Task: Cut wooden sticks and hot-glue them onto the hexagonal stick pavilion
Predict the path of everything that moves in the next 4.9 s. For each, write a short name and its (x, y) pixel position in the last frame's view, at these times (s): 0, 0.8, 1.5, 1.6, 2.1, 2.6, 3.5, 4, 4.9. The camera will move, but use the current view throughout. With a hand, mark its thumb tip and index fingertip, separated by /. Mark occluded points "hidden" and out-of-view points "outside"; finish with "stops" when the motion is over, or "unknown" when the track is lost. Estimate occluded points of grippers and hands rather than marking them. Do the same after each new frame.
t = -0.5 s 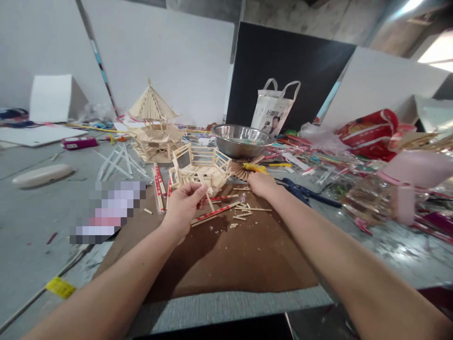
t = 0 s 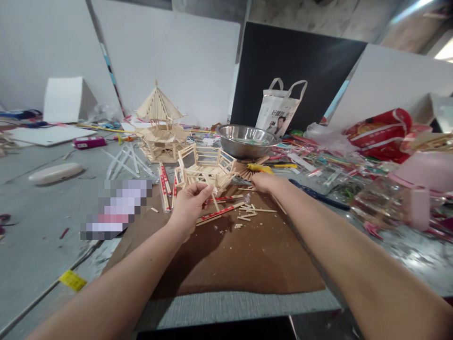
short wooden stick piece: (214, 197) (218, 203) (219, 204) (219, 204) (218, 204) (219, 204) (219, 207) (225, 217) (223, 197)
left hand: (213, 187)/(210, 192) (220, 192)/(217, 197) (221, 193)/(217, 198) (222, 193)/(217, 198) (221, 193)/(217, 198) (221, 193)/(217, 198) (223, 194)/(222, 200) (230, 211)/(229, 219) (222, 208)/(221, 210)
right hand: (247, 178)/(247, 174) (223, 211)/(224, 213) (222, 212)/(224, 214) (222, 212)/(223, 214) (222, 212)/(223, 214) (222, 212)/(224, 214) (229, 204)/(229, 207) (235, 198)/(236, 200) (233, 204)/(230, 206)

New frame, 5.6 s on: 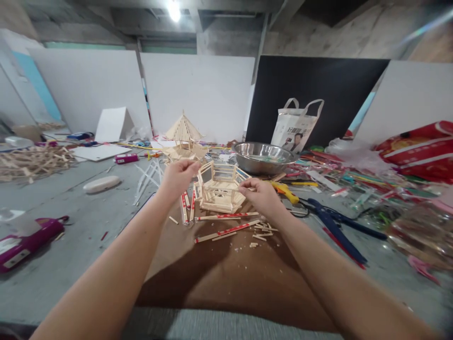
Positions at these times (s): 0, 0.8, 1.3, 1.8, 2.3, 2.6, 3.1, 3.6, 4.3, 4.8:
left hand: (200, 164)/(202, 169) (199, 175)/(201, 177) (203, 178)/(204, 177) (205, 179)/(205, 178) (205, 179)/(205, 177) (205, 180)/(205, 177) (205, 180)/(205, 178) (204, 179)/(204, 177) (201, 176)/(204, 177) (200, 181)/(203, 175)
right hand: (240, 189)/(239, 190) (231, 185)/(230, 186) stops

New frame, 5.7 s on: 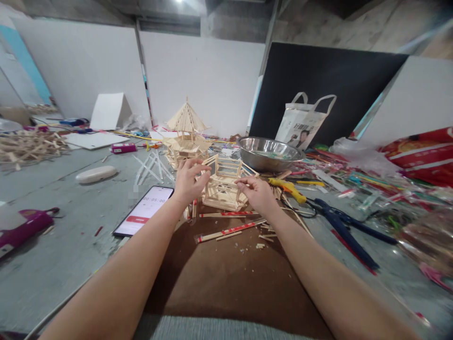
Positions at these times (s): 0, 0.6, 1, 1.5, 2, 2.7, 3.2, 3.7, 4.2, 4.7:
short wooden stick piece: (222, 178) (228, 176) (222, 175) (214, 160) (201, 136) (191, 135) (198, 142) (223, 150) stops
yellow hot glue gun: (288, 187) (288, 187) (288, 187) (287, 186) (284, 184) (305, 161) (255, 161) (274, 162) (277, 162) (271, 163)
left hand: (208, 172)/(210, 170) (221, 181)/(221, 180) (222, 181)/(222, 180) (219, 168)/(219, 168) (203, 137)/(201, 140) (192, 135)/(195, 137) (198, 137)/(201, 143) (224, 148)/(225, 152) (223, 150)/(225, 154) (225, 150)/(227, 155)
right hand: (240, 184)/(234, 184) (248, 174)/(239, 178) (261, 169)/(256, 171) (293, 193)/(298, 196) (287, 189)/(291, 191) (303, 173)/(304, 177) (247, 178)/(249, 178) (265, 177)/(264, 172) (269, 179)/(262, 170) (263, 181)/(259, 175)

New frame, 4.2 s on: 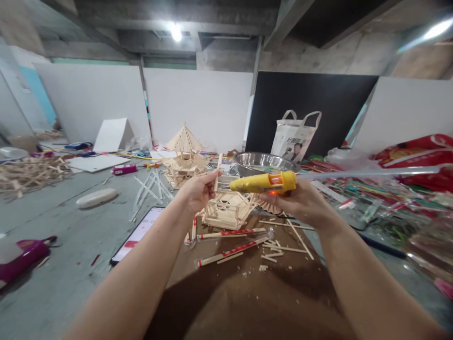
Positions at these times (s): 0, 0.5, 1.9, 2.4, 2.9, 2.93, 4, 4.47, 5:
short wooden stick piece: (218, 172) (219, 172) (221, 172) (222, 172) (222, 172) (223, 172) (225, 174) stops
yellow hot glue gun: (268, 183) (262, 185) (261, 184) (262, 184) (264, 183) (264, 183) (278, 173) stops
left hand: (219, 171)/(221, 174) (220, 170)/(223, 175) (222, 171)/(223, 176) (222, 172)/(225, 176) (224, 173)/(225, 177) (224, 173)/(225, 177) (225, 177)/(226, 180) (227, 177)/(229, 182) (228, 178)/(229, 183)
right hand: (262, 199)/(256, 189) (257, 201)/(254, 195) (257, 202)/(253, 195) (257, 200)/(254, 193) (258, 198)/(256, 192) (258, 198)/(256, 192) (270, 186)/(267, 178) (271, 186)/(268, 178) (272, 184)/(270, 175)

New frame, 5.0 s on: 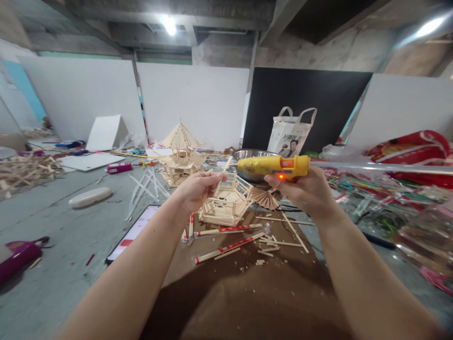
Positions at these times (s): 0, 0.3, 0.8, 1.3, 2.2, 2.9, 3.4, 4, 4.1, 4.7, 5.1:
short wooden stick piece: (224, 172) (225, 173) (226, 173) (226, 175) (189, 164) (194, 171) stops
yellow hot glue gun: hidden hidden hidden hidden (214, 196) (208, 197) (210, 195) (211, 194) (214, 192) (240, 189) (242, 189)
left hand: (224, 175)/(226, 180) (224, 175)/(226, 180) (225, 176)/(226, 182) (225, 178)/(225, 183) (193, 165)/(191, 170) (198, 172)/(196, 176) stops
right hand: (269, 180)/(266, 171) (270, 179)/(268, 170) (272, 177)/(270, 170) (273, 175)/(271, 170) (225, 204)/(224, 204) (222, 202)/(224, 203) (223, 202)/(226, 203) (228, 200)/(231, 199) (236, 196)/(239, 196) (260, 193)/(272, 201) (260, 193)/(271, 198)

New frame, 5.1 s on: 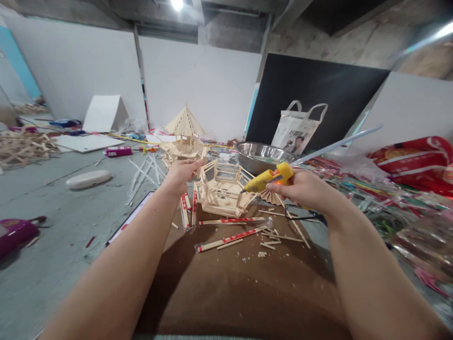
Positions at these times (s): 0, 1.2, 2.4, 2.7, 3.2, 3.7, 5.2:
short wooden stick piece: (202, 161) (201, 160) (221, 171) (226, 176) (230, 181) (227, 185) (217, 183)
yellow hot glue gun: (272, 178) (272, 178) (281, 189) (285, 196) (285, 196) hidden hidden
left hand: (205, 162)/(202, 166) (206, 162)/(203, 165) (224, 173)/(223, 172) (227, 179)/(226, 178) (231, 185)/(228, 185) (227, 181)/(226, 183) unknown
right hand: (270, 187)/(280, 192) (269, 188)/(275, 189) (275, 184)/(278, 192) (279, 180)/(283, 182) (239, 183)/(236, 185) (234, 185)/(234, 189) (229, 187)/(229, 191)

